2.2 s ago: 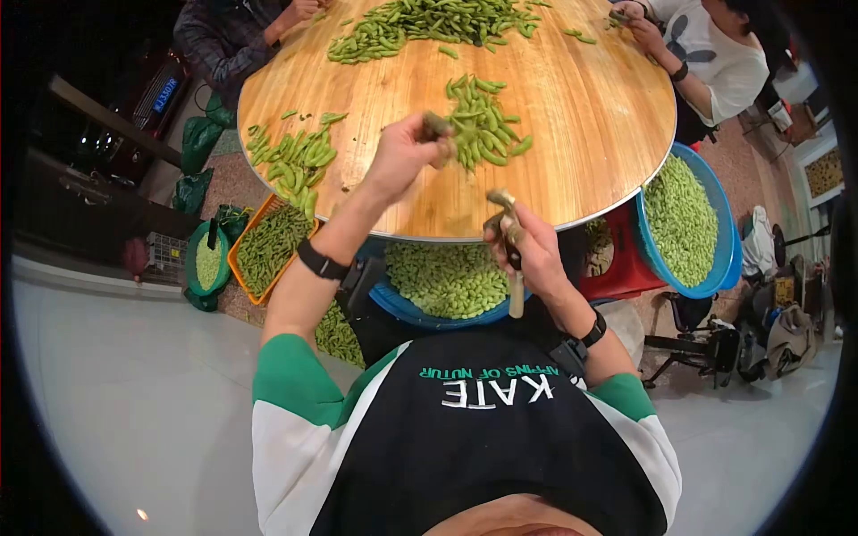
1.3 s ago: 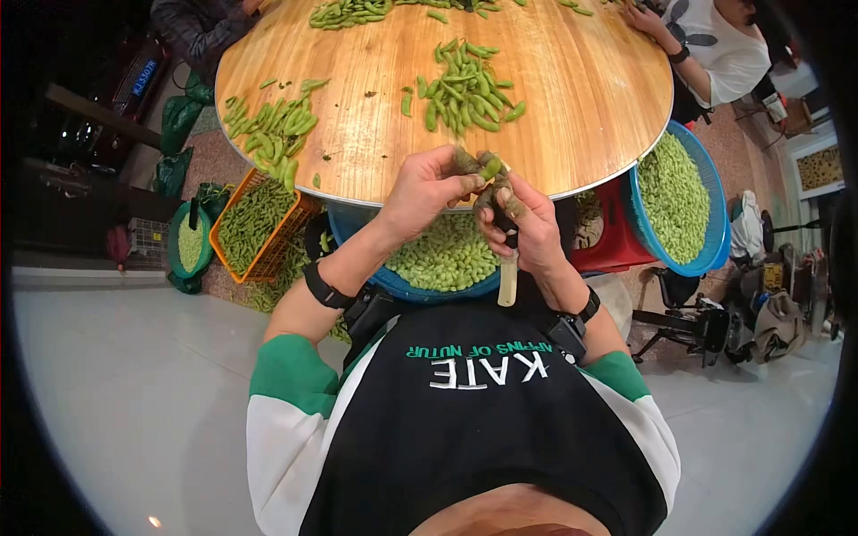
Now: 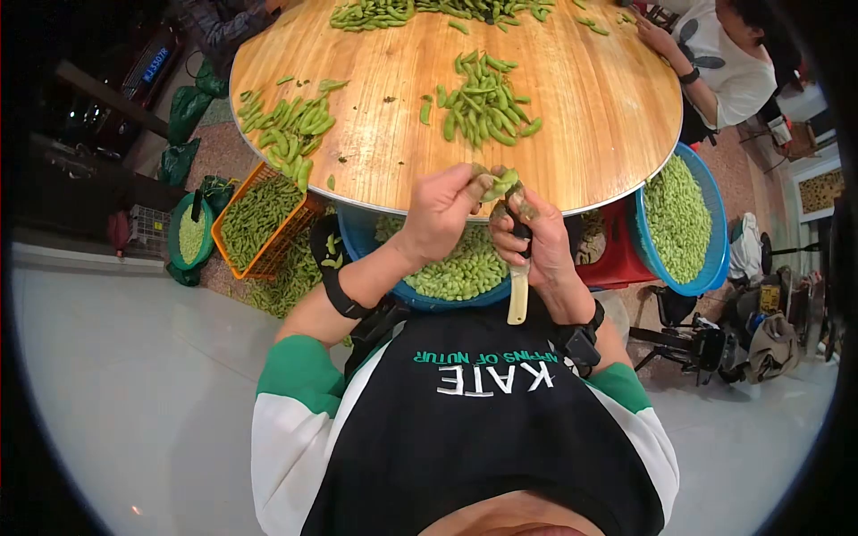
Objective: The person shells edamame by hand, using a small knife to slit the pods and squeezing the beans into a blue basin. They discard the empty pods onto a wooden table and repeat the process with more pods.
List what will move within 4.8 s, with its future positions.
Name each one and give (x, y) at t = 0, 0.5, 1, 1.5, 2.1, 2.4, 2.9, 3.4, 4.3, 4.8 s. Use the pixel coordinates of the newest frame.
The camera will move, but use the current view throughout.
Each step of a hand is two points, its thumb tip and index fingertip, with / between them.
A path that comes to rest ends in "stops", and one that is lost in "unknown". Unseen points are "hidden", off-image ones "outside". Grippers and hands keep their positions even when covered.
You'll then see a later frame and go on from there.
small knife with cream handle: (519, 272) (514, 216) (509, 237) (507, 250) (523, 244) (497, 261) (517, 267) (518, 272) (517, 277) (510, 270)
green edamame pod: (500, 186) (493, 206) (489, 223) (492, 235) (481, 234) hidden hidden hidden hidden hidden
green edamame pod: hidden hidden hidden hidden hidden hidden (429, 116) (496, 179) stops
left hand: (489, 190)/(488, 190) (482, 222)/(480, 215) (476, 234)/(477, 218) (480, 243)/(479, 226) (463, 250)/(470, 234) (416, 141)/(408, 129) (427, 126)/(423, 125) (477, 186)/(479, 197) (474, 179)/(488, 180) (478, 182)/(489, 175)
right hand: (521, 199)/(497, 182) (502, 209)/(505, 184) (498, 232)/(506, 222) (497, 250)/(507, 241) (506, 240)/(516, 236) (477, 262)/(483, 249) (504, 224)/(490, 201) (513, 207)/(493, 198) (513, 204)/(491, 193) (502, 205)/(489, 197)

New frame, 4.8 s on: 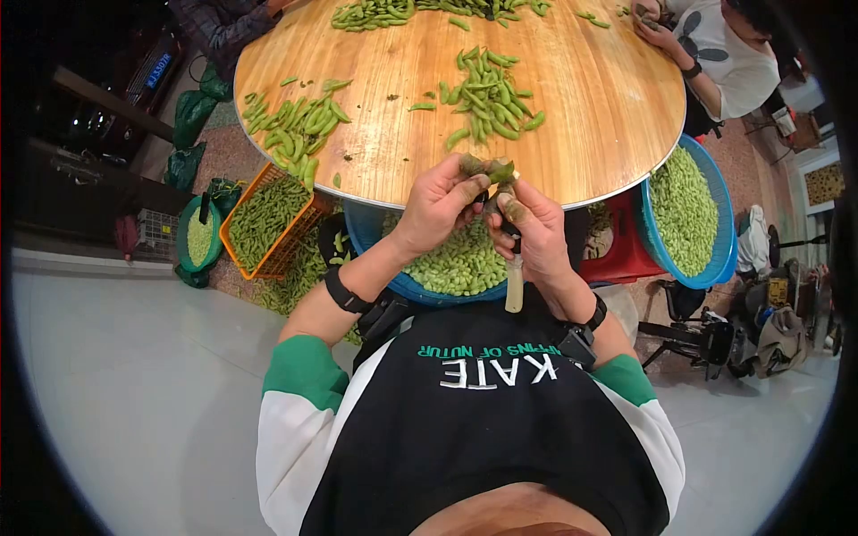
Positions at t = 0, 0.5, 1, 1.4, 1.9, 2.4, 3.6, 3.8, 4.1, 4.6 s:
small knife with cream handle: (515, 263) (522, 267) (512, 273) (514, 254) (506, 225) (500, 233) (517, 278) stops
green edamame pod: (500, 173) (491, 183) (490, 183) (497, 188) (489, 205) (474, 218) (497, 226) stops
left hand: (481, 176)/(492, 168) (478, 199)/(477, 179) (469, 198)/(470, 187) (474, 214)/(465, 206) (467, 228)/(463, 219) (456, 241)/(450, 234) (486, 255)/(493, 245) (487, 255)/(490, 239) (486, 254)/(492, 240) (488, 257)/(495, 245)
right hand: (506, 198)/(492, 190) (510, 197)/(496, 197) (503, 201)/(487, 193) (500, 201)/(501, 182) (490, 218)/(489, 196) (480, 232)/(478, 213) (498, 228)/(493, 222) (502, 228)/(496, 218) stops

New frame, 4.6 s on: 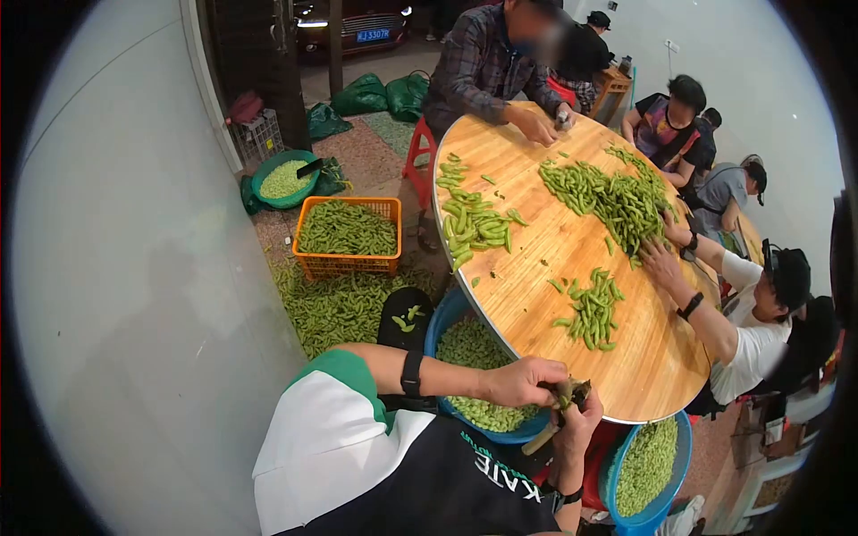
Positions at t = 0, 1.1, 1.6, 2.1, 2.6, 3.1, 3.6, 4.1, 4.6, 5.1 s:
small knife with cream handle: (550, 430) (541, 431) (545, 429) (546, 430) (553, 427) (555, 414) (562, 391) (552, 399) (552, 425) (559, 425)
green edamame pod: (568, 391) (568, 358) (562, 380) (564, 381) (565, 383) (554, 373) (547, 380) (520, 274) stops
green edamame pod: (562, 322) (562, 322) (562, 322) (562, 322) (562, 322) (562, 322) (562, 322) (567, 323) (573, 365) (575, 371)
left hand: (551, 404)/(561, 400) (558, 368)/(561, 367) (554, 378)/(551, 382) (556, 378)/(554, 379) (561, 373)/(567, 374) (555, 363)/(555, 366) (545, 376)/(540, 379) (561, 328)/(563, 321) (566, 367)/(566, 368) (568, 369)/(568, 370)
right hand: (566, 397)/(568, 389) (547, 396)/(544, 389) (562, 392)/(557, 380) (560, 394)/(562, 374) (571, 393)/(560, 376) (562, 380)/(564, 368) (553, 384)/(563, 375) (544, 398)/(547, 388) (578, 384)/(573, 365) (580, 387)/(575, 367)

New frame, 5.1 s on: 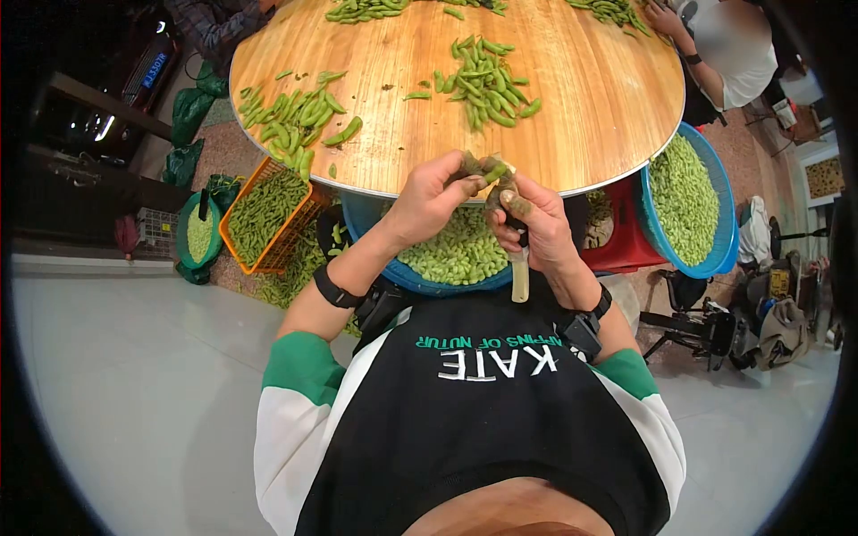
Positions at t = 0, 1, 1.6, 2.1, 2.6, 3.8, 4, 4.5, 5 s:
small knife with cream handle: (520, 255) (516, 258) (516, 202) (517, 205) (516, 216) (524, 252) (526, 260) (528, 261) (522, 255)
green edamame pod: (496, 173) (493, 165) (494, 179) (433, 154) (345, 85) stops
green edamame pod: (472, 117) (472, 117) (472, 117) (472, 117) (468, 112) (498, 165) (497, 178) (500, 173) (499, 168)
left hand: (480, 180)/(483, 180) (482, 172)/(488, 180) (480, 188)/(478, 188) (419, 168)/(423, 157) (466, 114)/(456, 112) (483, 173)/(488, 171) (479, 180)/(493, 177) (489, 185)/(492, 181) (489, 184)/(495, 189)
right hand: (510, 194)/(486, 173) (512, 185)/(491, 164) (502, 192)/(506, 160) (506, 202)/(504, 185) (504, 217)/(494, 189) (514, 180)/(495, 172) (516, 192)/(495, 187) (519, 188)/(498, 173) (516, 188)/(493, 163)

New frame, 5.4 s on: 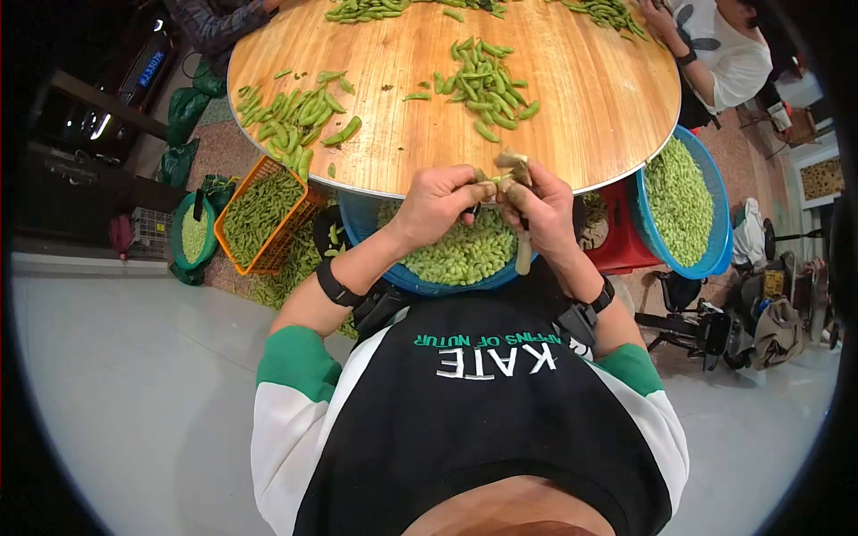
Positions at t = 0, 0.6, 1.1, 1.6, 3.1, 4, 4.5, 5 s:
small knife with cream handle: (524, 237) (520, 238) (517, 236) (515, 204) (522, 247) (525, 252) (522, 263) (514, 250)
green edamame pod: (497, 181) (494, 191) (491, 190) (485, 196) (359, 103) stops
green edamame pod: hidden hidden hidden hidden (502, 155) (498, 167) stops
left hand: (488, 190)/(491, 201) (483, 202)/(472, 203) (478, 195)/(475, 199) (475, 208)/(465, 208) (487, 162)/(492, 162) (480, 170)/(494, 165) (474, 184)/(466, 184) (478, 171)/(477, 190)
right hand: (508, 186)/(499, 165) (505, 192)/(497, 179) (495, 200)/(491, 178) (493, 203)/(495, 184) (517, 178)/(500, 171) (518, 182)/(501, 185) (517, 185)/(497, 174) (500, 187)/(487, 177)

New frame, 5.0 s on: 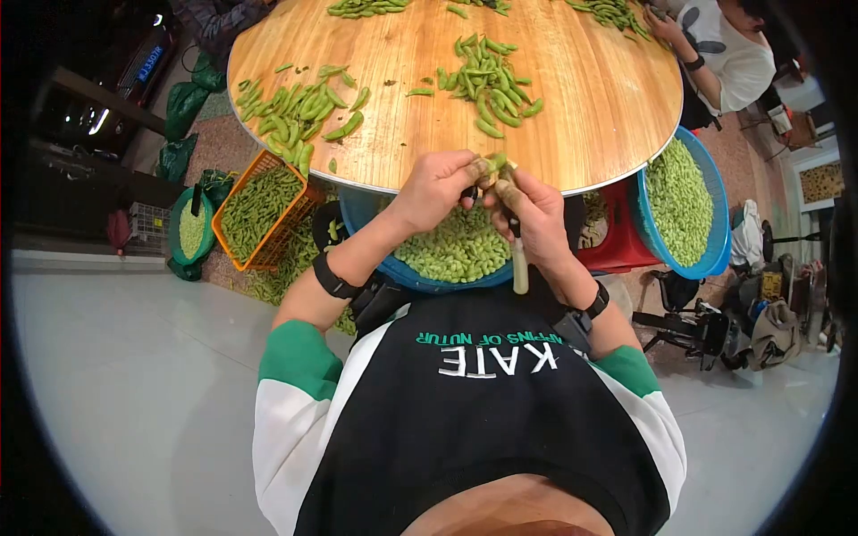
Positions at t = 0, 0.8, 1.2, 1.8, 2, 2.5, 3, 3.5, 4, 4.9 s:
small knife with cream handle: (517, 248) (524, 243) (522, 248) (519, 250) (521, 248) (521, 202) (517, 214) (537, 253) (524, 250) (532, 256)
green edamame pod: (497, 163) (487, 185) (491, 174) (488, 181) (493, 179) (490, 191) (378, 102) stops
green edamame pod: (488, 129) (488, 129) (488, 129) (488, 129) (488, 129) (488, 129) (488, 129) (485, 123) (502, 166) (504, 171)
left hand: (483, 168)/(481, 188) (483, 188)/(491, 185) (483, 179)/(496, 174) (480, 182)/(492, 177) (478, 175)/(486, 177) (476, 187)/(481, 194) (395, 126)/(403, 108) (475, 141)/(473, 131) (490, 179)/(497, 178) (491, 183)/(487, 178)
right hand: (505, 184)/(491, 174) (502, 185)/(496, 181) (516, 183)/(496, 167) (507, 193)/(489, 171) (505, 199)/(488, 175) (502, 201)/(503, 179) (501, 213)/(502, 197) (524, 198)/(509, 177) (519, 182)/(499, 172) (525, 180)/(502, 162)

